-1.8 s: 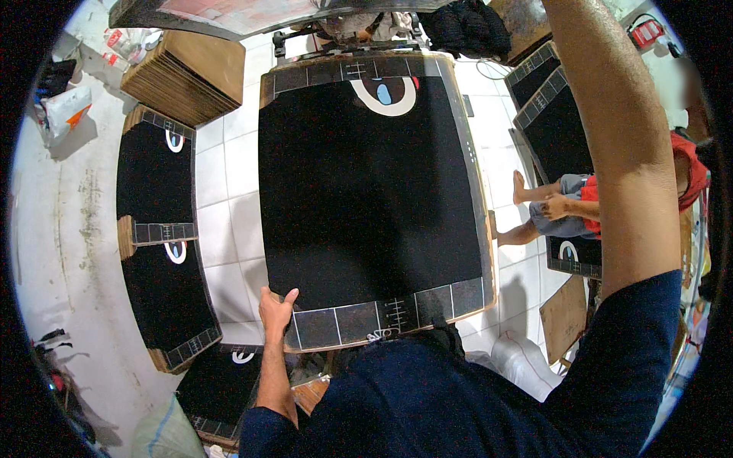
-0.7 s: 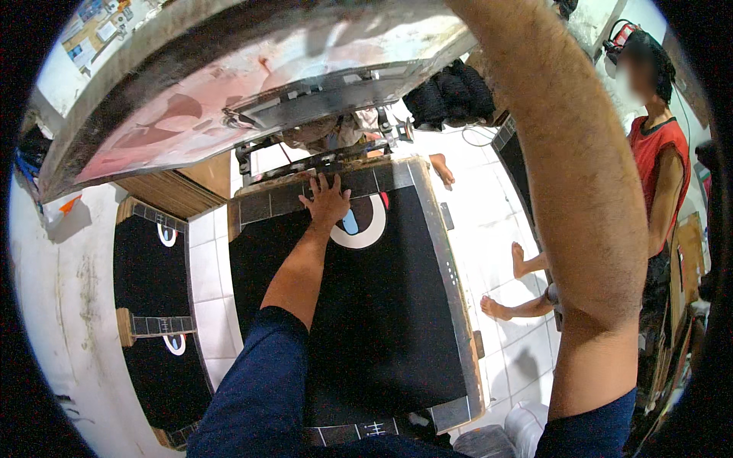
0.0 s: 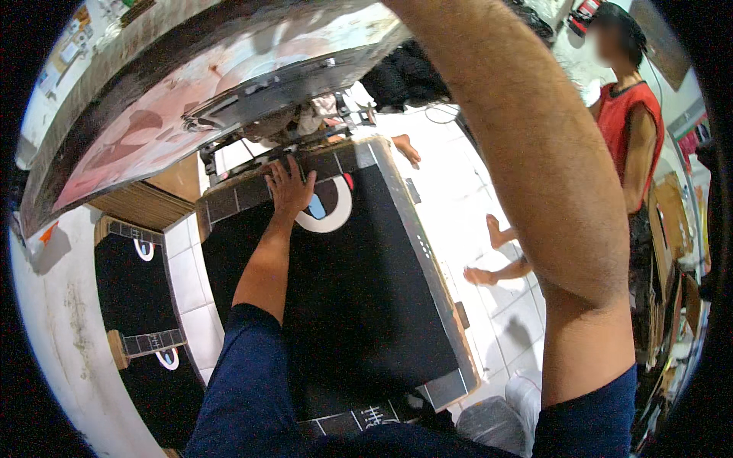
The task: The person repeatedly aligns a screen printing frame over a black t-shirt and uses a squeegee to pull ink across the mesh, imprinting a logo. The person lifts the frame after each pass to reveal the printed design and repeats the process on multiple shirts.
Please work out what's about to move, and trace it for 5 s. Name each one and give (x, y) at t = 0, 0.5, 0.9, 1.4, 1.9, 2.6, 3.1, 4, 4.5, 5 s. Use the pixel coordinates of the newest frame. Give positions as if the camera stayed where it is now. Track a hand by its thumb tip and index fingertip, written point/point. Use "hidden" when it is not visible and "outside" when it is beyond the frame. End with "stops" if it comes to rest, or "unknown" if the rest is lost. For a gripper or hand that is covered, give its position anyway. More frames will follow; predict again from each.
wooden screen printing frame: (218, 101) (203, 177) (291, 264) (307, 256) stops
wooden squeegee: hidden hidden (284, 165) (300, 168) (332, 212) (328, 198) (322, 194) (315, 171) (346, 244) (338, 216)
board with black printed shirt: (332, 292) (333, 301) (328, 362) stops
left hand: (320, 176)/(298, 158) (426, 324)/(422, 297) (166, 362)/(173, 340) (262, 366)/(225, 366) (289, 358)/(228, 367) (288, 357)/(232, 367) (288, 360)/(231, 369) (287, 361)/(229, 370) (284, 357)/(229, 365) (269, 365)/(225, 366)
right hand: outside (299, 16)/(340, 37) (370, 265)/(376, 255) (319, 170)/(306, 137) (338, 212)/(330, 199) (332, 205)/(321, 188) (327, 194)/(318, 182) (319, 174)/(308, 165) (352, 245)/(339, 237) (344, 219)/(331, 207)

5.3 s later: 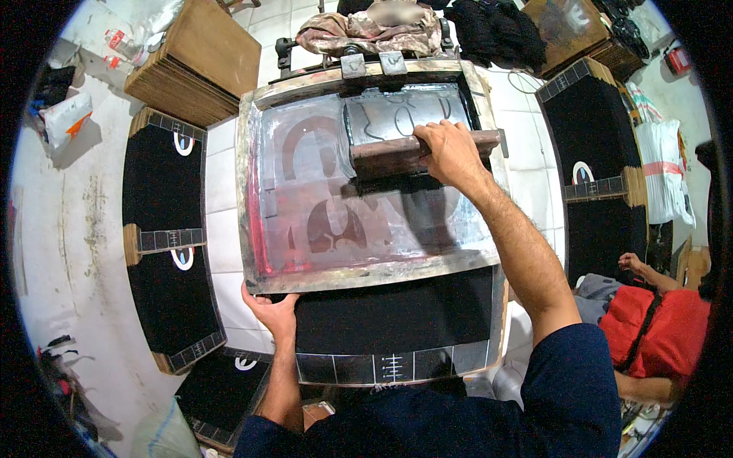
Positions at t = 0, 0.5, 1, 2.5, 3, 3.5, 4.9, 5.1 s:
wooden screen printing frame: (366, 177) (366, 178) (332, 146) (339, 5) outside (286, 31) (227, 62) (239, 50)
wooden squeegee: (424, 153) (398, 76) (380, 49) stops
board with black printed shirt: hidden hidden hidden (205, 328) (170, 326) (329, 290) (362, 280) (364, 276)
left hand: (297, 287)/(246, 277) (297, 287)/(244, 277) (213, 253)/(165, 243) (170, 380)/(170, 376) (182, 456)/(193, 457) (261, 340)/(268, 347) (291, 342)/(270, 340) (293, 340)/(268, 333)
right hand: (429, 154)/(418, 136) (413, 89)/(413, 62) (476, 107)/(496, 95) outside outside outside unknown

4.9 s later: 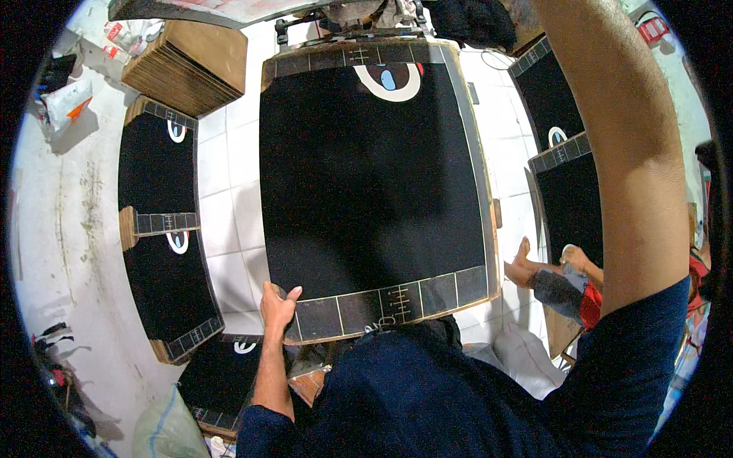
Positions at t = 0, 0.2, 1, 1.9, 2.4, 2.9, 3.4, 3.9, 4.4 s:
wooden screen printing frame: (263, 8) outside outside outside outside outside outside (368, 121) (359, 132)
wooden squeegee: outside outside outside outside outside outside outside outside (386, 44)
board with black printed shirt: (372, 183) (373, 183) (379, 174) (373, 171) (382, 165) (374, 170) (386, 239) stops
left hand: (299, 288)/(276, 289) (300, 288)/(274, 284) (352, 83)/(331, 63) (388, 67)/(370, 50) (411, 85)/(403, 63) (478, 227)/(482, 200) (276, 153)/(261, 139) (282, 228)/(253, 212) (313, 229)/(252, 231)

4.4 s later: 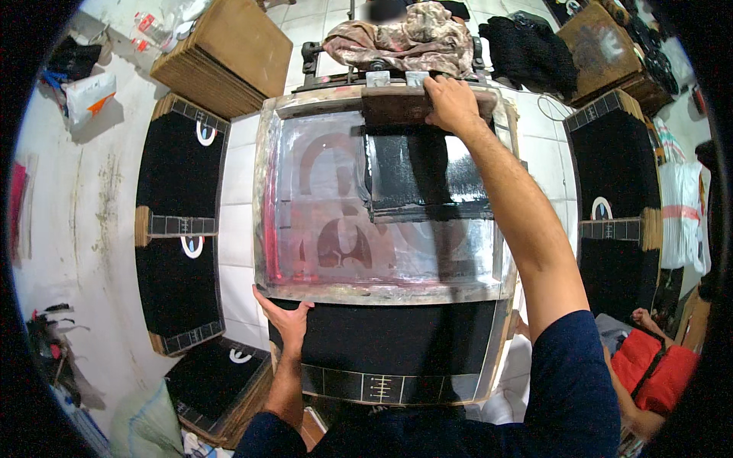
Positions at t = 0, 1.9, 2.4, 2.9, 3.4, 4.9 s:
wooden squeegee: (426, 109) (434, 177) (431, 128) (430, 108) (434, 206) (424, 105)
left hand: (314, 298)/(252, 287) (322, 306)/(252, 292) (324, 303)/(253, 289) (324, 304)/(253, 290) (323, 299)/(256, 287) (295, 298)/(248, 279)
right hand: (432, 116)/(429, 83) (453, 185)/(445, 169) (447, 138)/(439, 123) (441, 120)/(435, 101) (452, 207)/(444, 195) (460, 128)/(467, 99)

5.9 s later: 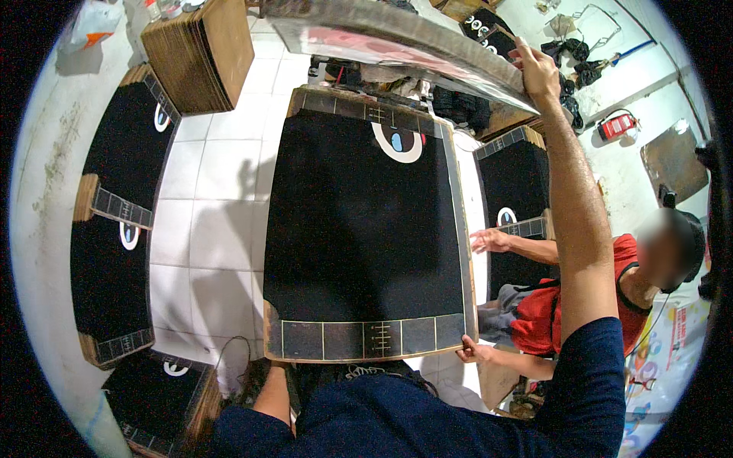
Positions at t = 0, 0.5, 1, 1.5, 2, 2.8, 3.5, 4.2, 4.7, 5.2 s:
wooden screen printing frame: (401, 48) (423, 59) (416, 52) (397, 38) (395, 52) (409, 59) (396, 43) (425, 71) (371, 177) (349, 187)
wooden squeegee: hidden hidden hidden hidden hidden hidden hidden hidden (420, 112) (403, 116)
board with black printed shirt and red mark: hidden hidden (239, 248) (120, 361) (237, 317) (361, 239) (361, 232) (363, 285) stops
left hand: (281, 335)/(279, 337) (289, 331)/(286, 332) (209, 300)/(208, 302) unknown
right hand: (517, 39)/(513, 52) (524, 31)/(520, 43) (513, 25)/(515, 37) (491, 19)/(497, 23) (488, 29)/(495, 32) (509, 39)/(510, 48) (512, 16)/(517, 26) (500, 51)/(499, 55) (415, 202)/(425, 187) (398, 126)/(400, 102)

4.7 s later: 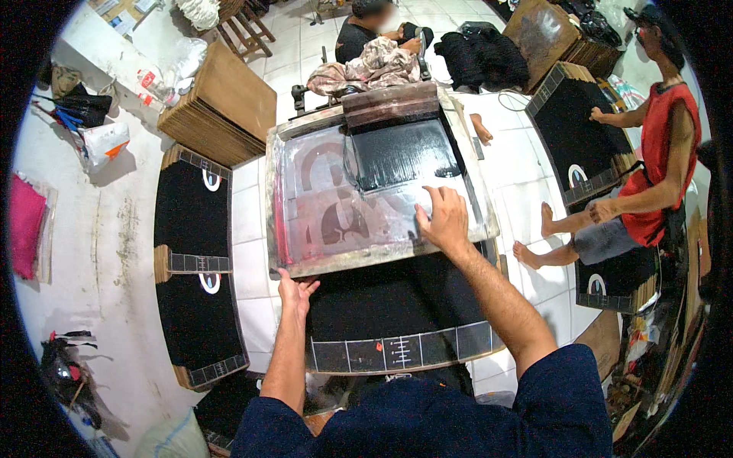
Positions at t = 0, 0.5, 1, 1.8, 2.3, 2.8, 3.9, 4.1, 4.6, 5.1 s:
wooden squeegee: (391, 105) (391, 111) (405, 156) (394, 128) (398, 137) (394, 126) (407, 170) (409, 171) (405, 159) (387, 107)
left hand: (276, 264)/(296, 264) (323, 285)/(274, 282) (331, 280)/(277, 278) (331, 283)/(279, 280) (330, 285)/(278, 281) (331, 286)/(277, 281) (329, 284)/(278, 280) (324, 281)/(276, 276) stops
right hand: (420, 203)/(426, 183) (401, 119)/(391, 94) (415, 164)/(414, 151) (405, 142)/(403, 130) (412, 145)/(403, 137) (408, 136)/(399, 125) (420, 179)/(414, 172) (421, 177)/(413, 171) (423, 166)/(413, 151) (399, 108)/(392, 90)

